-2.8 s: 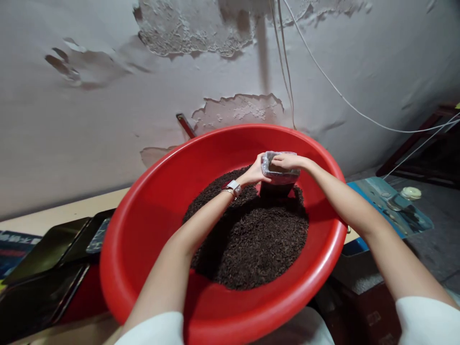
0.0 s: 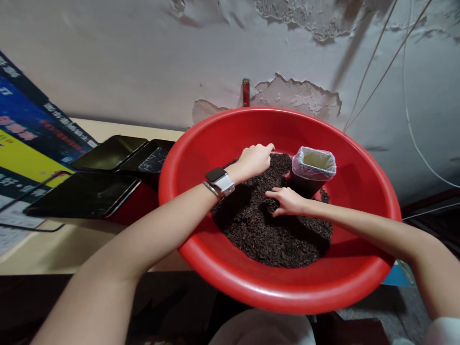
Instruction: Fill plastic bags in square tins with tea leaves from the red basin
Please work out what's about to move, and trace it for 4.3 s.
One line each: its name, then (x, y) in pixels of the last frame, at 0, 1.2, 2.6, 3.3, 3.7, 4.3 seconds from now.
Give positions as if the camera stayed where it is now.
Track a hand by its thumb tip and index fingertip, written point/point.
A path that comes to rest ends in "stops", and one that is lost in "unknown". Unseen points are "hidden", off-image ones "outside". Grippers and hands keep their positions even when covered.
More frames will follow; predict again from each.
right hand: (271, 216)/(264, 199) (269, 213)/(268, 188) (309, 152)/(310, 144) (260, 236)/(249, 205) (255, 214)/(247, 189) (258, 201)/(256, 185)

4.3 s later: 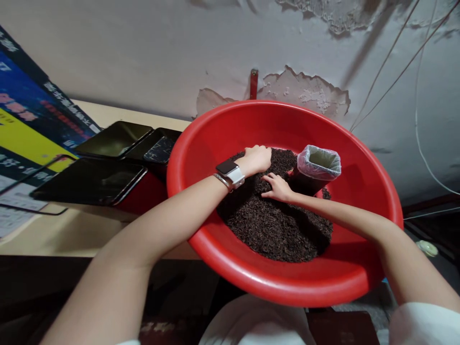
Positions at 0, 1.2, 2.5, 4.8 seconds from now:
left hand: (265, 159)/(268, 156) (264, 161)/(266, 161) (268, 166)/(270, 165) (282, 157)/(276, 156)
right hand: (260, 195)/(259, 179) (294, 200)/(284, 176) (292, 205)/(284, 190) (288, 221)/(283, 200)

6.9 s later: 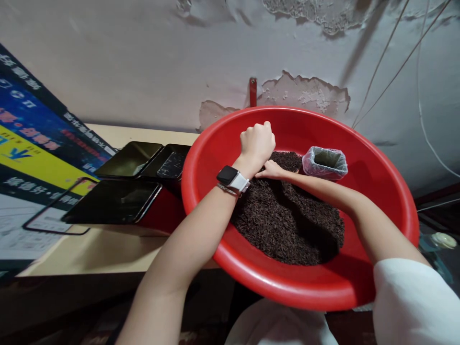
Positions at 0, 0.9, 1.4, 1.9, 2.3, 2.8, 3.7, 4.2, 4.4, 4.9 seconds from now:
left hand: (267, 131)/(265, 131) (274, 143)/(270, 144) (270, 140)/(267, 140) (272, 142)/(270, 143) (272, 145)/(270, 146) stops

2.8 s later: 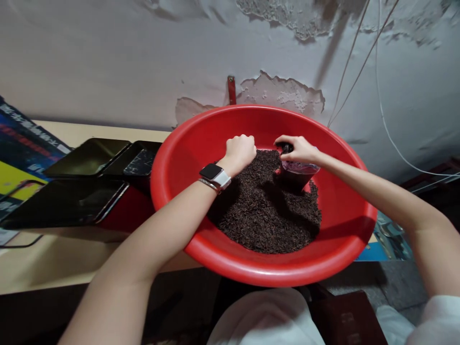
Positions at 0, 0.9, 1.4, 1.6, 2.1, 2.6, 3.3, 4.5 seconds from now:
left hand: (250, 144)/(249, 146) (250, 144)/(250, 145) (249, 142)/(249, 143) (250, 143)/(251, 144) (250, 143)/(251, 144) (253, 148)/(253, 149) (274, 234)/(288, 213) (316, 157)/(317, 149)
right hand: (281, 158)/(272, 145) (258, 185)/(258, 174) (244, 180)/(252, 175) (250, 199)/(257, 181) (263, 206)/(256, 190) (293, 148)/(297, 137) (298, 142)/(299, 142) (326, 125)/(321, 132)

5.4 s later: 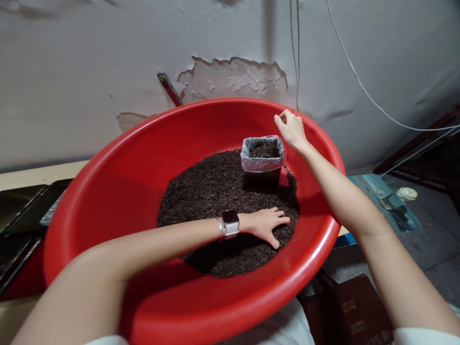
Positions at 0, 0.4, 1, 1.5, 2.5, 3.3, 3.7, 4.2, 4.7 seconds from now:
left hand: (277, 249)/(288, 226) (281, 188)/(282, 183) (271, 208)/(271, 196) (269, 209)/(267, 198) (274, 223)/(277, 214) (276, 138)/(274, 139) (278, 212)/(283, 200) (274, 241)/(276, 229) (277, 221)/(270, 214)
right hand: (272, 112)/(274, 119) (274, 113)/(275, 120) (271, 116)/(273, 123) (271, 120)/(273, 126) (269, 122)/(271, 127) (273, 123)/(274, 128) stops

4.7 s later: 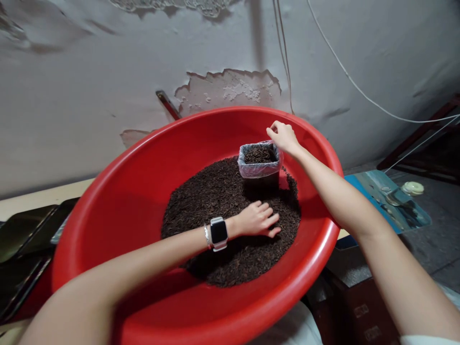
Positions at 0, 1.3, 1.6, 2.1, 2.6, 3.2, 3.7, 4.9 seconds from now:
clear plastic bag: (259, 160) (259, 161) (259, 159) (258, 146) (256, 143) (254, 140) (256, 142) (254, 137)
left hand: (278, 226)/(271, 218) (264, 140)/(265, 143) (249, 145)/(248, 155) (232, 127)/(229, 123) unknown
right hand: (267, 129)/(268, 133) (267, 140)/(271, 149) (272, 143)/(270, 139) (276, 127)/(273, 120) (275, 132)/(276, 122) (279, 117)/(278, 109) (275, 142)/(278, 125) (282, 123)/(281, 116)

